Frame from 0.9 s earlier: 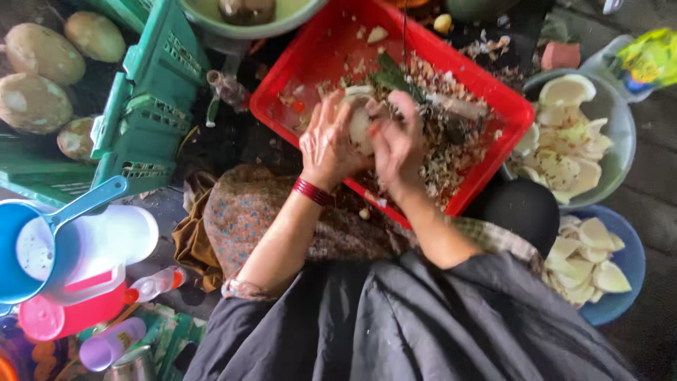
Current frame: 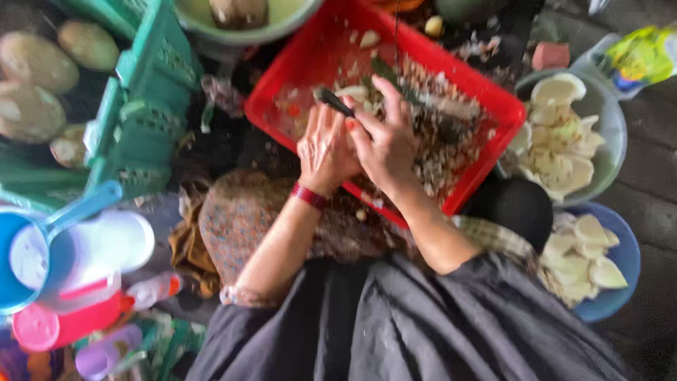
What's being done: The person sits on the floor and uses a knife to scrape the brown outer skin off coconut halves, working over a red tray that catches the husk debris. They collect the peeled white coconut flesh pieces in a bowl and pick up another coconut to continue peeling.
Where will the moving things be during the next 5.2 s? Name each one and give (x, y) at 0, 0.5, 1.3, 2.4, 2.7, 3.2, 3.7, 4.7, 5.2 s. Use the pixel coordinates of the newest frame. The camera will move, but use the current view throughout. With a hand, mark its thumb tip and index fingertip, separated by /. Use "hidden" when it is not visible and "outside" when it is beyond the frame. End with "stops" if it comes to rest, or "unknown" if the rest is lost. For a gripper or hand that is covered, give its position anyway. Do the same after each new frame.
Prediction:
partly peeled coconut half: (351, 119) (358, 120) (364, 125) (352, 128) (356, 127) (366, 119) (349, 126) (352, 119) (348, 124)
small knife: (334, 103) (381, 69) (384, 75) (353, 117) (352, 102) (380, 76) (366, 100) (355, 74) (366, 75)
left hand: (365, 142)/(352, 102) (363, 157)/(350, 97) (369, 151)/(355, 90) (372, 130)/(352, 90) (377, 127)/(350, 84) (376, 143)/(358, 93) (360, 147)/(347, 101) (355, 145)/(340, 89) (356, 152)/(338, 97)
right hand: (359, 114)/(358, 94) (376, 99)/(363, 93) (392, 104)/(380, 98) (370, 122)/(369, 102) (367, 114)/(370, 98) (378, 103)/(375, 98) (363, 111)/(365, 110) (365, 102)/(357, 99) (369, 98)/(363, 98)

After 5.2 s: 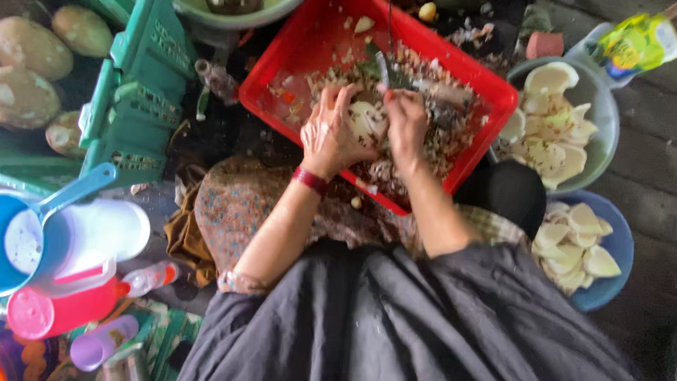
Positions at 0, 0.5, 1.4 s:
partly peeled coconut half: (365, 122) (362, 125) (390, 53)
small knife: (383, 72) (387, 66) outside
left hand: (372, 152)/(355, 93) (375, 148)/(355, 79) (410, 128)/outside
right hand: (387, 96)/(379, 96) (387, 97)/(377, 94) (436, 22)/(413, 25)

